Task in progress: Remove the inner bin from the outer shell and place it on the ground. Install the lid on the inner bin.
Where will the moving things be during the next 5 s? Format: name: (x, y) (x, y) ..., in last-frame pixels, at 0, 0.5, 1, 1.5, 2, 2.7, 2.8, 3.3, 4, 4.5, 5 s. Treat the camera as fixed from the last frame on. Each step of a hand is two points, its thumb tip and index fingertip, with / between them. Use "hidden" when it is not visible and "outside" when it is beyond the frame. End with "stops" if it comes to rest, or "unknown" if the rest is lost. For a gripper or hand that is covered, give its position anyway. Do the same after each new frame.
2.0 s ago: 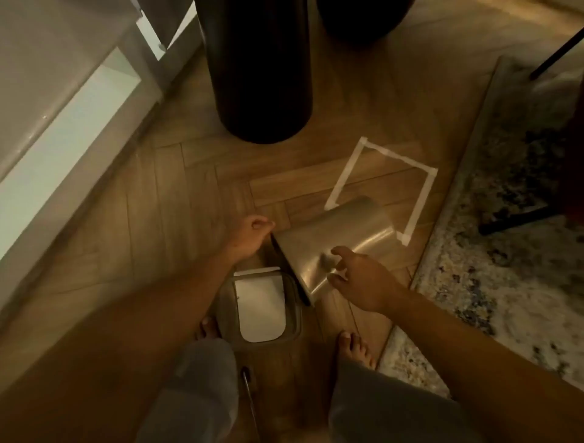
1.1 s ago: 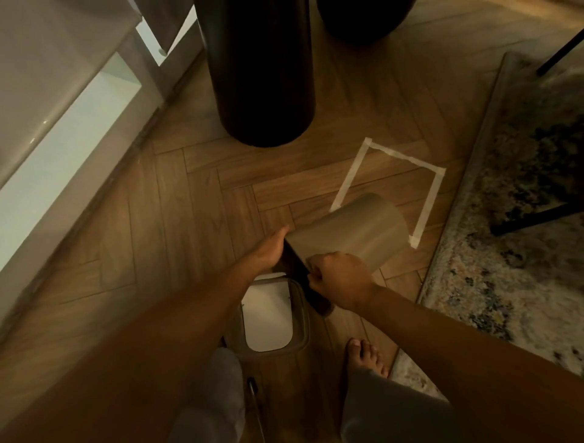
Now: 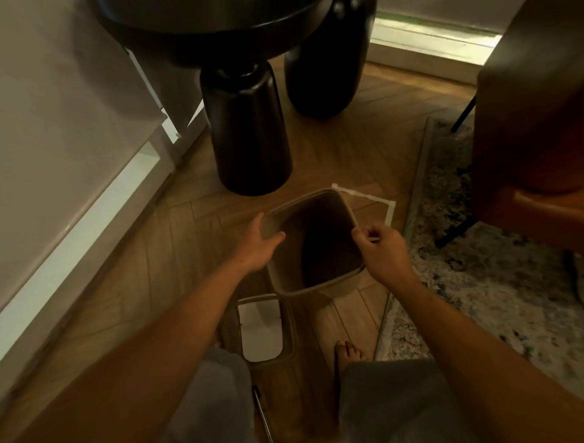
beige plastic bin body: (313, 243) (331, 248) (338, 248) (347, 281) (350, 282) (347, 284) (344, 283) (348, 286) stops
beige bin lid with white swing flap: (261, 329) (261, 329) (261, 329) (261, 329) (261, 329) (261, 329) (261, 329) (261, 329) (261, 331) (251, 314) (245, 261)
left hand: (282, 231)/(265, 212) (290, 249)/(286, 220) (297, 243)/(294, 217) (316, 275)/(319, 241) (324, 309)/(323, 247) (311, 292)/(295, 244) (296, 285)/(283, 249) (228, 297)/(223, 291) (228, 310)/(228, 309) (223, 290)/(224, 287) (210, 240)/(209, 234)
right hand: (356, 229)/(360, 242) (374, 248)/(373, 245) (381, 247)/(382, 224) (389, 287)/(383, 266) (379, 312)/(382, 266) (350, 278)/(369, 242) (334, 266)/(347, 236) (268, 270)/(269, 256) (264, 308)/(266, 299) (268, 284)/(267, 281) (253, 241)/(255, 210)

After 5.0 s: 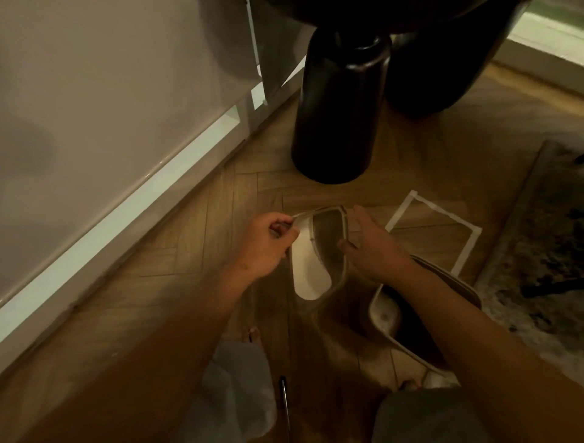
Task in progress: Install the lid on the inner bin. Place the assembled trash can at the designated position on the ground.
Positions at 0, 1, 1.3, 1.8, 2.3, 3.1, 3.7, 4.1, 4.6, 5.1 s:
beige bin lid with white swing flap: (318, 256) (391, 246) (418, 244) (434, 237) (426, 272) (433, 305) (430, 310) (423, 297) stops
left hand: (296, 227)/(295, 220) (403, 211)/(400, 199) (418, 203)/(406, 185) (425, 222)/(402, 222) (414, 268)/(396, 252) (429, 302)/(406, 267) (423, 311)/(400, 270) (415, 288)/(401, 261) (420, 288)/(401, 263) (423, 293)/(400, 268)
right hand: (339, 240)/(348, 206) (429, 255)/(414, 252) (475, 249)/(457, 246) (511, 249)/(499, 231) (503, 264)/(482, 275) (508, 313)/(486, 328) (503, 321)/(474, 336) (493, 317)/(468, 327) (473, 317)/(479, 305) (455, 327)/(478, 310)

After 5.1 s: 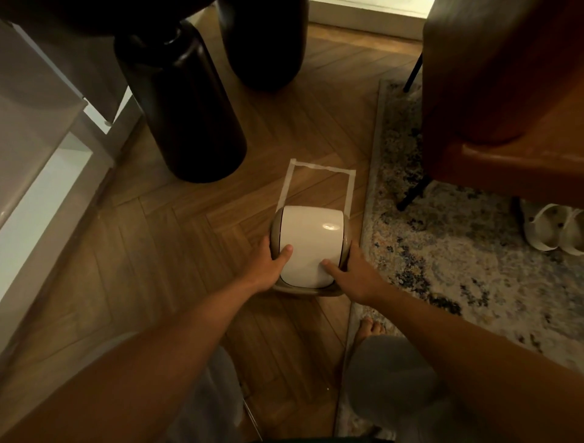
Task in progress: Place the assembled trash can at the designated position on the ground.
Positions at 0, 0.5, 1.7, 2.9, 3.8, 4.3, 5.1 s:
beige plastic bin body: (308, 293) (309, 280) hidden (322, 174) stops
beige bin lid with white swing flap: (310, 248) (311, 241) (316, 218) (329, 138) (330, 132) (331, 139) (331, 134)
left hand: (293, 245)/(277, 232) (290, 230)/(274, 226) (294, 214)/(282, 203) (310, 132)/(304, 128) (311, 165)/(297, 133) (312, 172)/(297, 140) (314, 171)/(299, 125)
right hand: (323, 261)/(341, 239) (317, 282)/(344, 238) (322, 261)/(347, 208) (333, 176)/(357, 135) (337, 170)/(357, 129) (338, 177)/(361, 136) (336, 175)/(364, 132)

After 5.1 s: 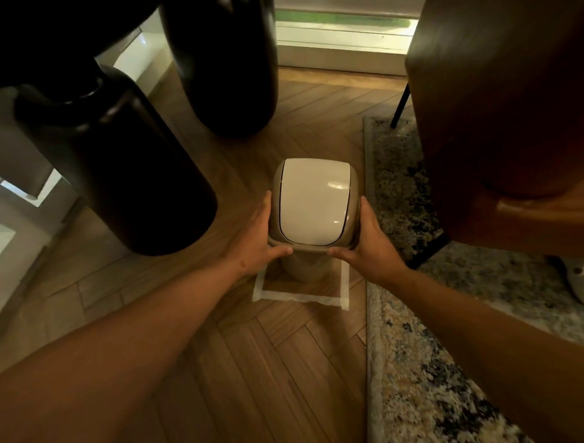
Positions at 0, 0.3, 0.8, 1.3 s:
left hand: (295, 248)/(269, 188) (291, 245)/(270, 186) (290, 242)/(270, 182) (288, 236)/(268, 180)

